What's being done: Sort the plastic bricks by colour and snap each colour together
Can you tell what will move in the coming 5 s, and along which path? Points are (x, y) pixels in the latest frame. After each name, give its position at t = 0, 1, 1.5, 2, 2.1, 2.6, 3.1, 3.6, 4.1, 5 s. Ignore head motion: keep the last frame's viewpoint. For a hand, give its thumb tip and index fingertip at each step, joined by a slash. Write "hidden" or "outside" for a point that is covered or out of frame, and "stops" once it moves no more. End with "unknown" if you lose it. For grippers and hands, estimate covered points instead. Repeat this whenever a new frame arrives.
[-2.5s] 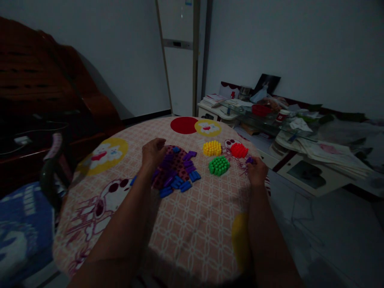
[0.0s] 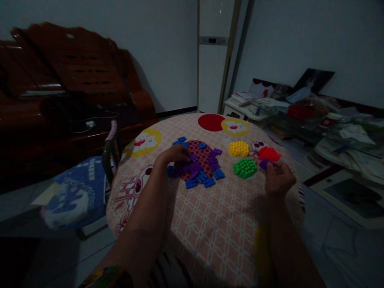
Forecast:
purple plastic brick: (263, 164) (264, 164) (286, 161) (283, 164) (279, 166) hidden hidden hidden hidden hidden
purple plastic brick: hidden hidden hidden hidden hidden hidden (233, 163) (237, 163) (291, 171) hidden
left hand: (188, 160)/(188, 158) (172, 153)/(178, 146) (183, 164)/(184, 163) (186, 163)/(182, 161) (186, 162)/(182, 160) (184, 162)/(182, 160) (231, 167)/(228, 164) (235, 167)/(235, 163) (231, 161)/(232, 160) (231, 162)/(231, 163)
right hand: (270, 164)/(270, 163) (269, 164)/(271, 163) (291, 164)/(292, 163) (290, 166)/(287, 165) (284, 165)/(282, 167) (276, 166)/(276, 168) (247, 164)/(242, 162) (240, 165)/(237, 163) (293, 170)/(293, 172) (271, 163)/(282, 162)

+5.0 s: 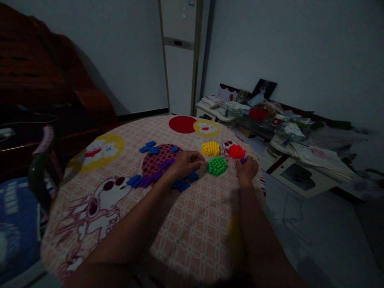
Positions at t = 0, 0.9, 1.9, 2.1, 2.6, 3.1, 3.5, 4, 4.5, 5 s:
purple plastic brick: hidden hidden (184, 159) (204, 161) (240, 162) hidden hidden hidden hidden hidden
left hand: (203, 164)/(203, 164) (185, 151)/(184, 150) (183, 160)/(184, 157) (202, 165)/(202, 162) (182, 155)/(182, 153) unknown
right hand: (239, 160)/(247, 157) (264, 163)/(257, 162) (216, 161)/(215, 155) (206, 165)/(202, 157) (243, 159)/(241, 157) (240, 161)/(238, 159) (235, 159)/(233, 160) (226, 159)/(223, 160) (207, 166)/(205, 157) (211, 165)/(208, 157)

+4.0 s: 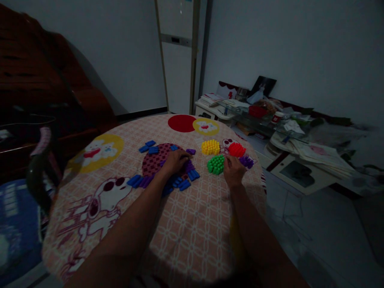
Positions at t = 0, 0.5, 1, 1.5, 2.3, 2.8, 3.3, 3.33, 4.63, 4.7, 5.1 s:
purple plastic brick: hidden (208, 161) (210, 157) (249, 158) hidden hidden hidden hidden hidden hidden hidden
purple plastic brick: hidden hidden hidden hidden hidden hidden (198, 162) (200, 162) (243, 163) (244, 164) hidden
left hand: (187, 159)/(192, 157) (207, 163)/(208, 165) (207, 159)/(211, 159) (199, 154)/(201, 151) (181, 152)/(184, 152) (187, 162)/(190, 161) (197, 161)/(198, 159) (199, 162)/(200, 160) (182, 152)/(182, 150) (178, 151)/(179, 149) (184, 155)/(190, 147)
right hand: (226, 158)/(224, 158) (207, 165)/(206, 156) (211, 164)/(209, 156) (252, 157)/(251, 155) (254, 164)/(252, 162) (242, 160)/(240, 160) (217, 163)/(214, 163) (216, 163)/(213, 163) (244, 165)/(243, 165) (244, 165)/(244, 165) (241, 161)/(240, 161)

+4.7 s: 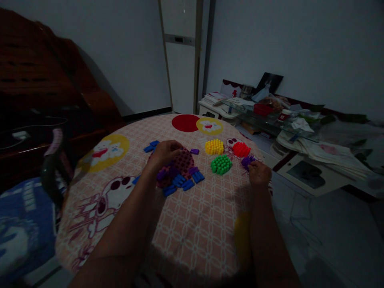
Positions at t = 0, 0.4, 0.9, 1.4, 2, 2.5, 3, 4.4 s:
purple plastic brick: (195, 151) (195, 151) (205, 155) (217, 159) (244, 162) hidden hidden hidden
purple plastic brick: hidden hidden hidden hidden hidden hidden (188, 156) (247, 161)
left hand: (181, 151)/(183, 149) (188, 155)/(194, 146) (195, 156)/(198, 156) (216, 159)/(223, 157) (193, 150)/(196, 144) (169, 160)/(168, 159) (187, 157)/(187, 155) (184, 144)/(184, 142)
right hand: (249, 165)/(248, 165) (245, 161)/(244, 161) (223, 163)/(220, 165) (218, 162)/(217, 164) (247, 160)/(246, 160) (243, 161)/(240, 160) (229, 160)/(225, 158) (246, 163)/(247, 165)

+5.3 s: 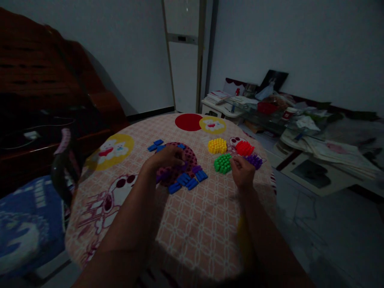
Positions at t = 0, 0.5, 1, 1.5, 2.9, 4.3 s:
purple plastic brick: (184, 166) (216, 159) (257, 158) (258, 166) hidden hidden
left hand: (184, 164)/(183, 163) (215, 162)/(213, 156) (213, 160)/(215, 155) (206, 153)/(206, 150) (221, 164)/(218, 160) (192, 142)/(190, 139)
right hand: (232, 160)/(230, 162) (220, 162)/(218, 165) (260, 158)/(261, 156) (259, 169)/(256, 166) (216, 169)/(214, 163) (266, 165)/(266, 166)

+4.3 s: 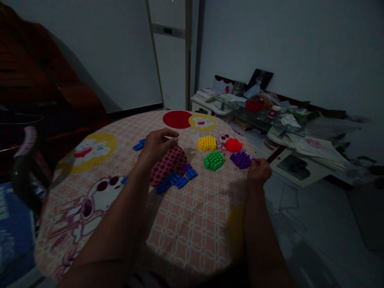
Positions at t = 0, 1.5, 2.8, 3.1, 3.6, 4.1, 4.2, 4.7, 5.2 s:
purple plastic brick: (187, 167) (187, 167) (187, 167) (191, 166) (198, 165) (236, 159) (239, 159) (238, 164) (238, 164)
left hand: (179, 140)/(178, 137) (166, 167)/(167, 163) (170, 155)/(172, 152) (187, 167)/(191, 164) (197, 167)/(200, 162) (193, 163)/(196, 159) stops
right hand: (253, 161)/(253, 161) (207, 167)/(206, 165) (236, 161)/(235, 161) (233, 159)/(231, 160) (201, 169)/(200, 167) (238, 158)/(238, 158) (243, 159)/(243, 159) (241, 165)/(240, 163) unknown

